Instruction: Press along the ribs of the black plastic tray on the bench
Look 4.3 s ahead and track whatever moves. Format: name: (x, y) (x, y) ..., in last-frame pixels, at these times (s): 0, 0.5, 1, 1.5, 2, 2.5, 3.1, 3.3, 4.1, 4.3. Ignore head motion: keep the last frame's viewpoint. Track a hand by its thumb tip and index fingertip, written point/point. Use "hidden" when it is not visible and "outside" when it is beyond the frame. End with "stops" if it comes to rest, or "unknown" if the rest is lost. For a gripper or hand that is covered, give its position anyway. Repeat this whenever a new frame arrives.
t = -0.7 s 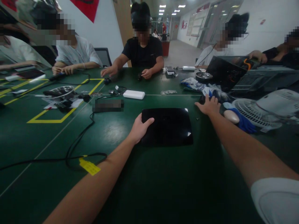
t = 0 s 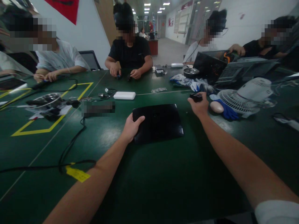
small black plastic bracket: (197, 98) (174, 99) (162, 107) (161, 110) (159, 113) (160, 114) stops
left hand: (145, 117)/(142, 113) (145, 116)/(143, 112) (146, 117)/(143, 112) (146, 117)/(143, 112) (146, 117)/(144, 114) (143, 117)/(139, 119) (141, 117)/(132, 115) (152, 113)/(147, 105) (163, 114)/(160, 113) (163, 113)/(159, 113)
right hand: (190, 98)/(196, 94) (168, 106)/(168, 98) (160, 113)/(156, 107) (159, 115)/(154, 110) (159, 117)/(154, 112) (164, 106)/(163, 93) (182, 110)/(180, 111) (181, 113)/(177, 111) stops

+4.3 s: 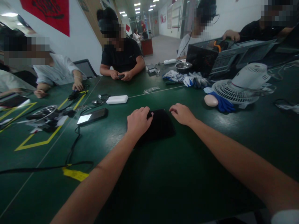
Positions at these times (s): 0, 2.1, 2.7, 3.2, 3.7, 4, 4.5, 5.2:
black plastic tray with ribbed underside: (151, 127) (137, 126) (146, 125) (139, 119) (142, 117) stops
small silver screw: hidden hidden hidden hidden hidden (167, 110) (143, 110) (141, 111)
right hand: (172, 111)/(170, 112) (153, 117)/(155, 120) (170, 102)/(169, 112) (166, 115)/(168, 118) (168, 119)/(168, 120) (167, 111)/(166, 111) (144, 110)/(141, 110) (143, 110)/(141, 109)

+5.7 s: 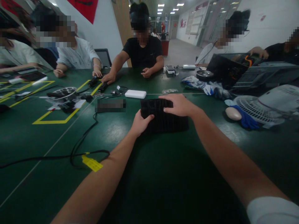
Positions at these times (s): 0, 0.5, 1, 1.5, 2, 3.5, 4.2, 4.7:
right hand: (164, 109)/(158, 98) (165, 106)/(160, 98) (169, 112)/(166, 99) (171, 112)/(170, 99) stops

